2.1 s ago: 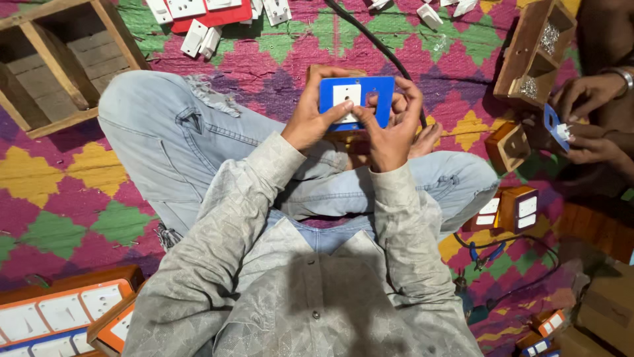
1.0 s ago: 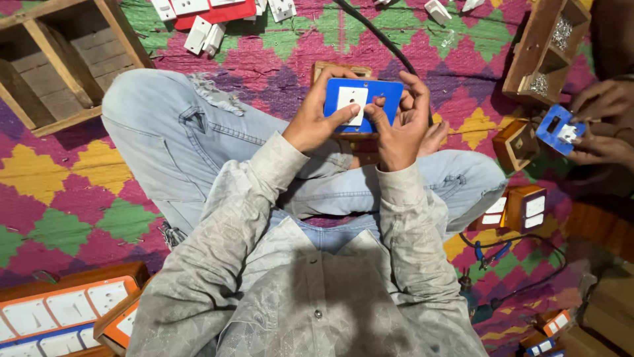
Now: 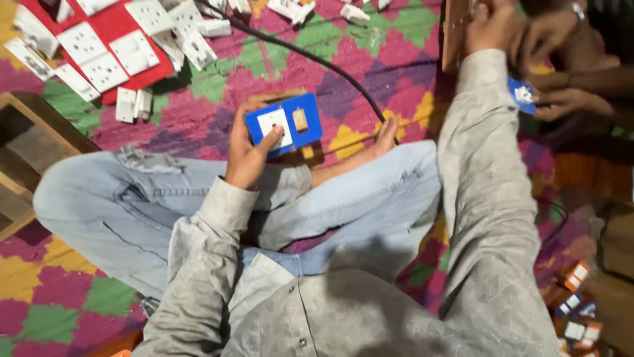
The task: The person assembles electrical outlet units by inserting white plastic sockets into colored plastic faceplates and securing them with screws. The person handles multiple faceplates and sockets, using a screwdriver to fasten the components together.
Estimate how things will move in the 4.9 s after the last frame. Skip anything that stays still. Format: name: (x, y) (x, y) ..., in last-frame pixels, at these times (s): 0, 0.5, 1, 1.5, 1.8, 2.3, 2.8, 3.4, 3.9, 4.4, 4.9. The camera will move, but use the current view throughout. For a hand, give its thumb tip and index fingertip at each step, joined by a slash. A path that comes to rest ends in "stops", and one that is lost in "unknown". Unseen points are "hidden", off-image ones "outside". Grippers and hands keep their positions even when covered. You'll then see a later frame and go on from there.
blue faceplate with white socket: (284, 125) (288, 127) (287, 128) (286, 126) (279, 128) (277, 130) (278, 130) (302, 118) (301, 123) (252, 94) (240, 103)
left hand: (280, 128)/(266, 112) (284, 130)/(271, 114) (282, 132)/(271, 117) (283, 129)/(271, 115) (281, 131)/(269, 116) (278, 132)/(266, 115) (280, 133)/(268, 116) (302, 147)/(261, 96) (311, 155)/(281, 111) (239, 116)/(251, 102) (209, 110)/(258, 93)
right hand: (480, 5)/outside (481, 5)/outside outside (348, 68)/(349, 71) (290, 120)/(283, 112) (279, 128)/(276, 119) (279, 130)/(277, 121) (306, 102)/(307, 93) (296, 107)/(295, 96) (497, 34)/(497, 32) (503, 53)/(507, 53)

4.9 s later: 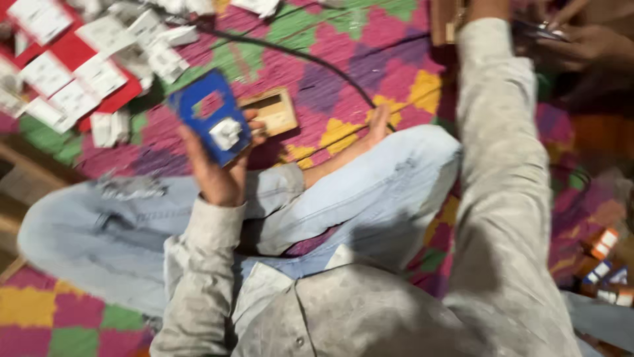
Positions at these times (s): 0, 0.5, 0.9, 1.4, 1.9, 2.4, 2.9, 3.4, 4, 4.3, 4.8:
blue faceplate with white socket: (212, 117) (225, 112) (224, 112) (222, 112) (220, 114) (230, 115) (230, 117) stops
left hand: (178, 130)/(231, 103) (190, 122)/(247, 102) (186, 121)/(246, 102) (184, 119)/(244, 101) (177, 121)/(242, 103) (188, 121)/(240, 104) (190, 122)/(236, 104) (186, 123)/(233, 103) (184, 126)/(231, 107) (184, 126)/(232, 105) (186, 125)/(226, 107)
right hand: (509, 13)/(514, 12) (487, 15)/(497, 13) (494, 4)/(500, 1) (423, 22)/(424, 16) (270, 125)/(263, 114) (254, 134)/(250, 125) (256, 134)/(254, 122) (252, 138)/(250, 125) stops

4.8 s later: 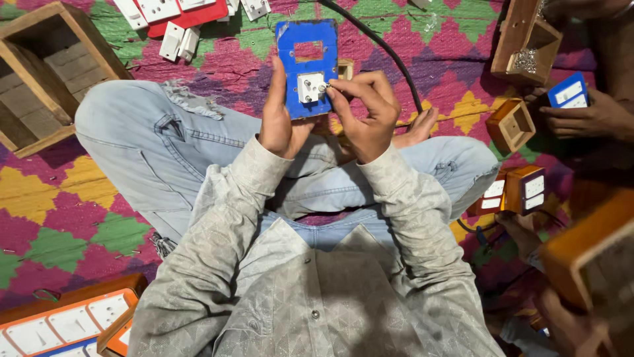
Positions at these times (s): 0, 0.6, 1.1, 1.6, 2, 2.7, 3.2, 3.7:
left hand: (270, 61)/(311, 56) (270, 63)/(315, 56) (271, 64)/(321, 60) (266, 63)/(321, 58) (255, 63)/(311, 55) (255, 61)/(315, 59) (256, 64)/(312, 57) (287, 78)/(297, 62)
right hand: (331, 92)/(336, 81) (329, 94)/(334, 80) (329, 96)/(335, 85) (323, 105)/(336, 81) (318, 108)/(327, 83) (319, 108)/(335, 93) (314, 111)/(334, 85) (328, 103)/(340, 74)

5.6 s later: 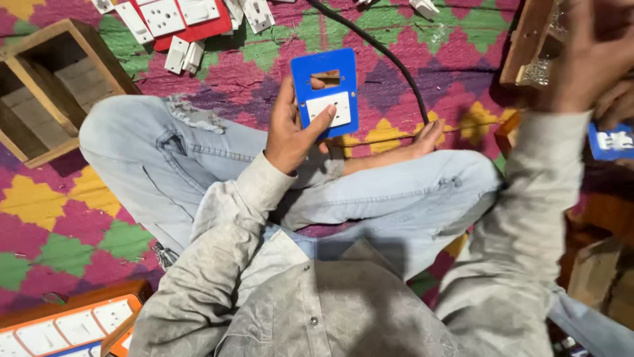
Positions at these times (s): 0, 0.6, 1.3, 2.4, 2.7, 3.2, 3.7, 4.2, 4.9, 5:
blue faceplate with white socket: (326, 94) (322, 92) (323, 93) (330, 94) (342, 92) (361, 135) (337, 118) (328, 101) (327, 100) (347, 101)
left hand: (332, 110)/(318, 87) (328, 110)/(314, 89) (331, 109)/(314, 87) (336, 113)/(318, 76) (361, 142)/(338, 81) (369, 173)/(371, 126) (337, 138)/(333, 107) (287, 89)/(331, 80) (273, 81)/(334, 72) (282, 83)/(337, 86)
right hand: (608, 6)/(617, 1) (351, 113)/(351, 106) (346, 114)/(349, 106) (352, 113)/(367, 106) (371, 102)/(382, 94) (374, 119)/(382, 109) (570, 47)/(581, 53) (545, 55)/(551, 49) (603, 41)/(612, 41) (581, 46)/(586, 52)

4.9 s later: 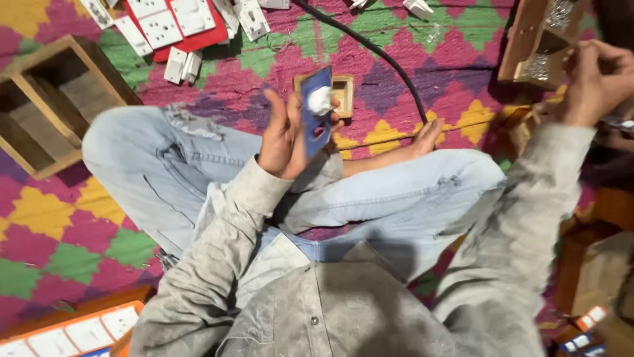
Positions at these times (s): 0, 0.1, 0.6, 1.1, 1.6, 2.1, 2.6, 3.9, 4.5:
blue faceplate with white socket: (317, 111) (336, 112) (334, 137) (334, 132) (349, 134) (364, 133) (328, 113) (334, 119) (333, 118)
left hand: (263, 94)/(322, 83) (272, 96)/(326, 97) (335, 129)/(320, 103) (312, 114)/(299, 102) (339, 132)/(336, 120) (365, 164)/(363, 119) (299, 107)/(337, 103) (300, 109)/(342, 106) (305, 104)/(346, 111)
right hand: (588, 45)/(597, 45) (564, 51)/(569, 57) (388, 97)/(392, 94) (378, 107)/(378, 96) (385, 110)/(407, 101) (396, 105)/(391, 95) (384, 106)/(387, 98) (353, 117)/(358, 108) (352, 123)/(359, 117)

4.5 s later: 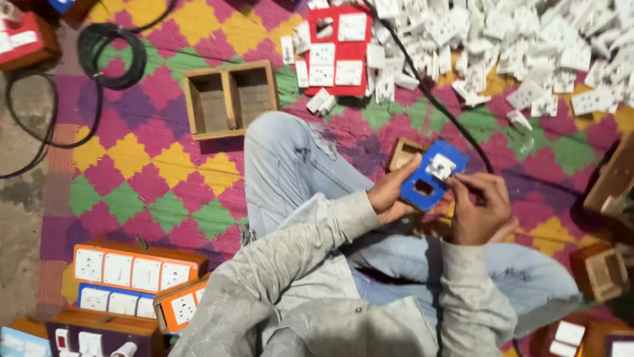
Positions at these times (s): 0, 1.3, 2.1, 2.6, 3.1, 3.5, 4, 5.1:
blue faceplate with white socket: (434, 176) (431, 166) (430, 167) (423, 164) (434, 167) (427, 161) (421, 154) (424, 168)
white switch module: hidden (485, 106) (485, 106) (485, 106) (485, 106) (484, 108) (476, 147) (444, 173)
left hand: (415, 157)/(446, 174) (405, 145)/(446, 157) (407, 146)/(443, 156) (404, 148)/(425, 154) (418, 163)/(424, 155) (415, 153)/(419, 150) (409, 149)/(413, 144) (431, 181)/(416, 144)
right hand: (453, 182)/(461, 179) (445, 183)/(460, 168) (443, 185)/(456, 172) (440, 188)/(447, 174) (488, 144)/(482, 147) (481, 112)/(490, 105) (478, 158)/(477, 149) (447, 174)/(457, 159)

